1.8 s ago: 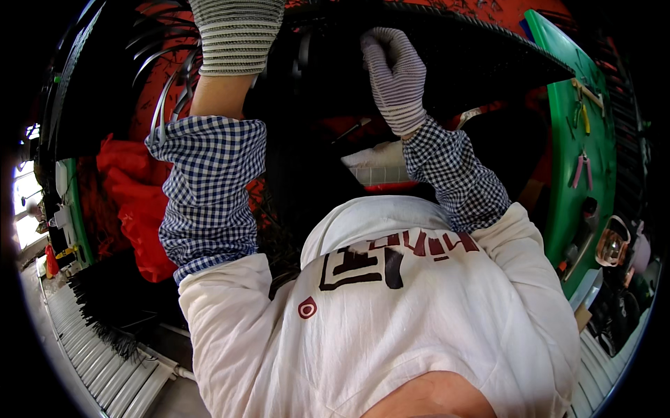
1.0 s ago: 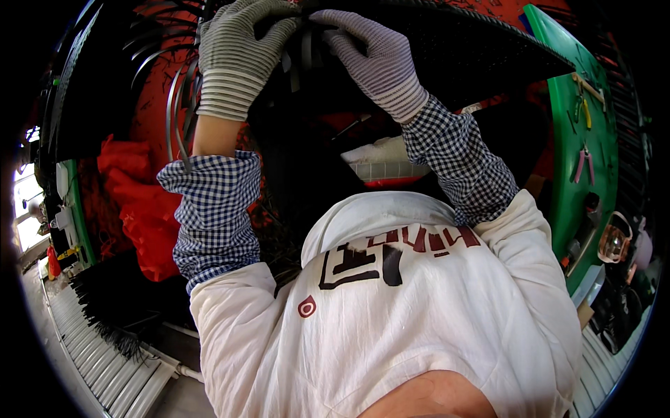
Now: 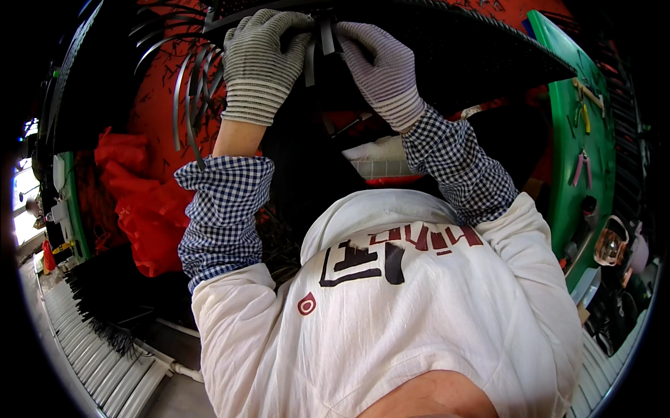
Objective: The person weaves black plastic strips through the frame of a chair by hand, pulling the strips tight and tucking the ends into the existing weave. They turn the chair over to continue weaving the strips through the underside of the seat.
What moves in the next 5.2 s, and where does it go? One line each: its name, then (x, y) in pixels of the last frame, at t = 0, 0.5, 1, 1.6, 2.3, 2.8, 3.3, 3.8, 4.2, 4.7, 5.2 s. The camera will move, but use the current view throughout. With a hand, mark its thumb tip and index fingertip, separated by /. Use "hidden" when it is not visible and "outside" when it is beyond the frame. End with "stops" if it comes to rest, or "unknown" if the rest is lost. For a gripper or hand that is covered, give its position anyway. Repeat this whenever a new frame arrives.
black plastic strip: (327, 37) (311, 32) (316, 19) (309, 39) (325, 37) (323, 34) (339, 30) (329, 27) (334, 17) (273, 41) hidden
left hand: (295, 35)/(297, 20) (303, 24)/(299, 4) (304, 22)/(294, 10) (275, 31)/(296, 31) (298, 41)/(280, 23) (305, 42)/(282, 15) (302, 13)/outside (307, 5)/outside (305, 8)/outside outside (272, 15)/outside
right hand: (338, 43)/(335, 27) (344, 30)/(336, 12) (323, 30)/(322, 18) (317, 40)/(319, 30) (320, 43)/(322, 39) (323, 36)/(329, 31) (328, 27)/(328, 16) (327, 24)/(327, 17) (325, 27)/(337, 21) (352, 59)/(358, 49) (440, 4)/outside

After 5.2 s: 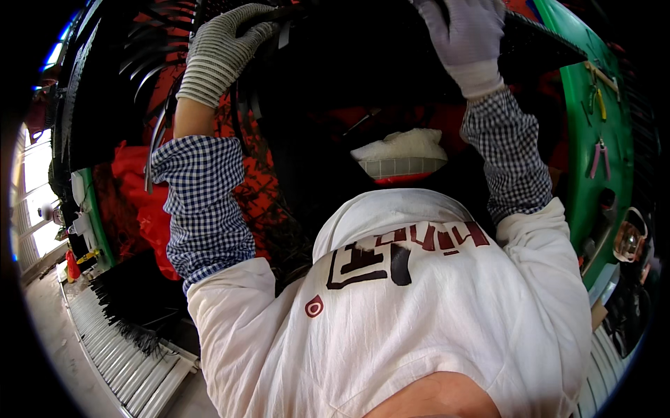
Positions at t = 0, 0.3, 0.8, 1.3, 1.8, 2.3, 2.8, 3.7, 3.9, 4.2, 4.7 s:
black woven chair frame: (366, 50) (376, 32) (370, 28) (365, 38) (360, 45) (371, 42) (368, 16) (375, 17) (376, 17) (369, 20) (372, 22)
left hand: (259, 26)/(259, 5) (288, 2)/outside outside outside (295, 3)/outside outside outside outside outside outside outside

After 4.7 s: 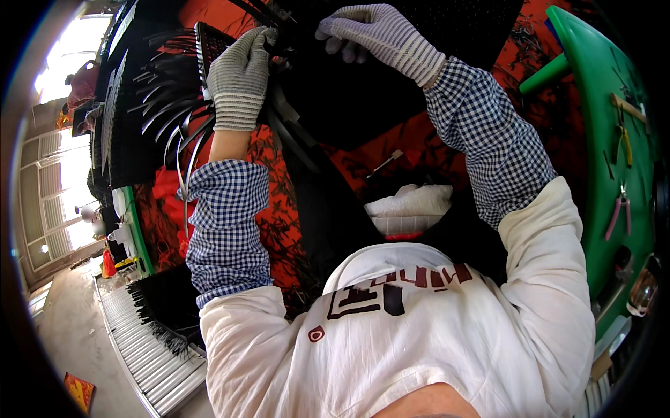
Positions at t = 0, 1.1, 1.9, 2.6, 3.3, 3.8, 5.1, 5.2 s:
black plastic strip: (276, 46) (285, 56) (281, 62) (281, 59) (289, 61) (258, 78) (286, 74) (289, 75)
left hand: (262, 40)/(263, 32) (270, 34)/(271, 26) (278, 68)/(268, 54) (277, 71)/(269, 59) (279, 59)/(271, 47) (217, 16)/(219, 9) (276, 88)/(278, 68) (277, 88)/(281, 71)
right hand: (327, 26)/(322, 39) (303, 61)/(294, 49) (308, 75)/(303, 67) (327, 82)/(327, 77) (315, 70)/(312, 60) (318, 80)/(315, 65) (315, 72)/(304, 62) (315, 74)/(303, 63)

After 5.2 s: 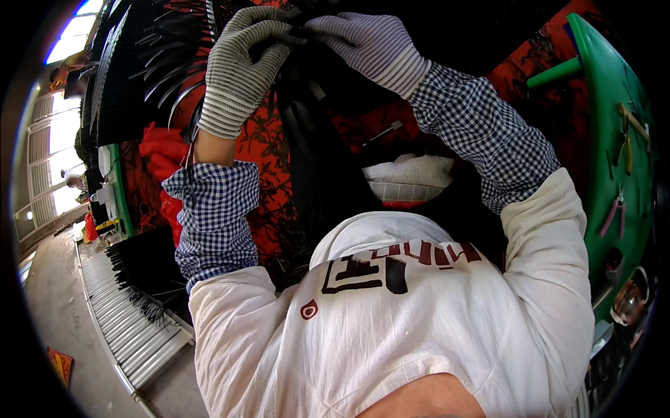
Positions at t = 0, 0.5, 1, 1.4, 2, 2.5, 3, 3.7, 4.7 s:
left hand: (283, 45)/(290, 28) (280, 44)/(289, 25) (284, 31)/(282, 12) (273, 13)/(270, 8) (272, 12)/(272, 3) (285, 2)/outside outside outside outside
right hand: (326, 35)/(315, 23) (320, 37)/(314, 25) (320, 29)/(319, 16) (320, 47)/(317, 32) (325, 16)/(317, 8) outside outside outside outside

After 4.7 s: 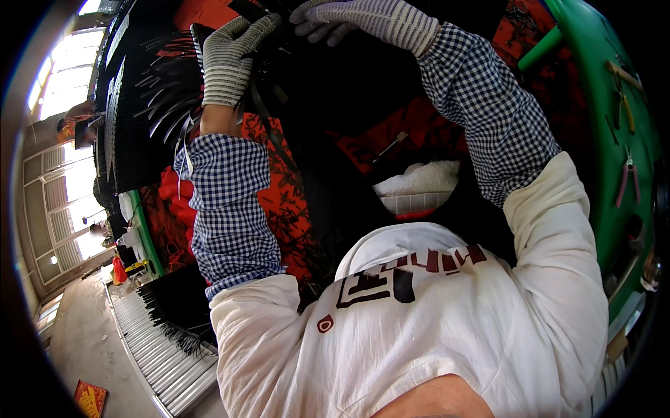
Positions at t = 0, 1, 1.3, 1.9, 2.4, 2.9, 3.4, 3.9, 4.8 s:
black woven chair frame: (354, 54) (361, 56) (359, 50) (362, 35) (358, 36) (353, 44) (352, 49) (351, 47) (356, 40)
left hand: (269, 23)/(270, 19) (262, 27)/(264, 35) (256, 13)/(256, 17) outside outside outside (244, 26)/(247, 19) (245, 28)/(246, 26) (265, 42)/(247, 41)
right hand: (309, 12)/(296, 18) (328, 37)/(326, 37) outside outside outside (301, 24)/(293, 21) (282, 63)/(275, 53) (290, 37)/(287, 30) (303, 37)/(288, 36)

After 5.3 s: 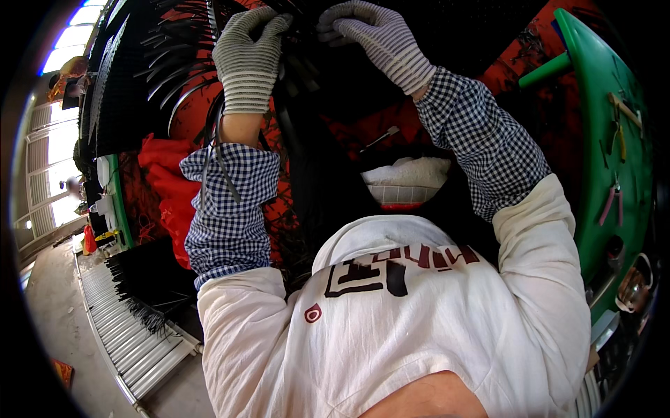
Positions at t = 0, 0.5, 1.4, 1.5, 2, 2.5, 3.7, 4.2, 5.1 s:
black plastic strip: (287, 15) (286, 14) (279, 15) (280, 15) (282, 30) (303, 50) (306, 16) (313, 17) (277, 32)
left hand: (274, 23)/(263, 17) (283, 24)/(271, 19) (262, 27)/(258, 17) (262, 27)/(259, 18) (279, 36)/(266, 34) (306, 57)/(289, 46) (297, 31)/(273, 11) (295, 26)/(287, 11) (258, 2)/outside
right hand: (336, 23)/(323, 22) (336, 24)/(323, 22) (336, 25)/(323, 24) (337, 26)/(323, 25) (325, 32)/(316, 30) (309, 50)/(303, 39) (337, 33)/(328, 24) (324, 31)/(327, 25) (339, 35)/(335, 29)

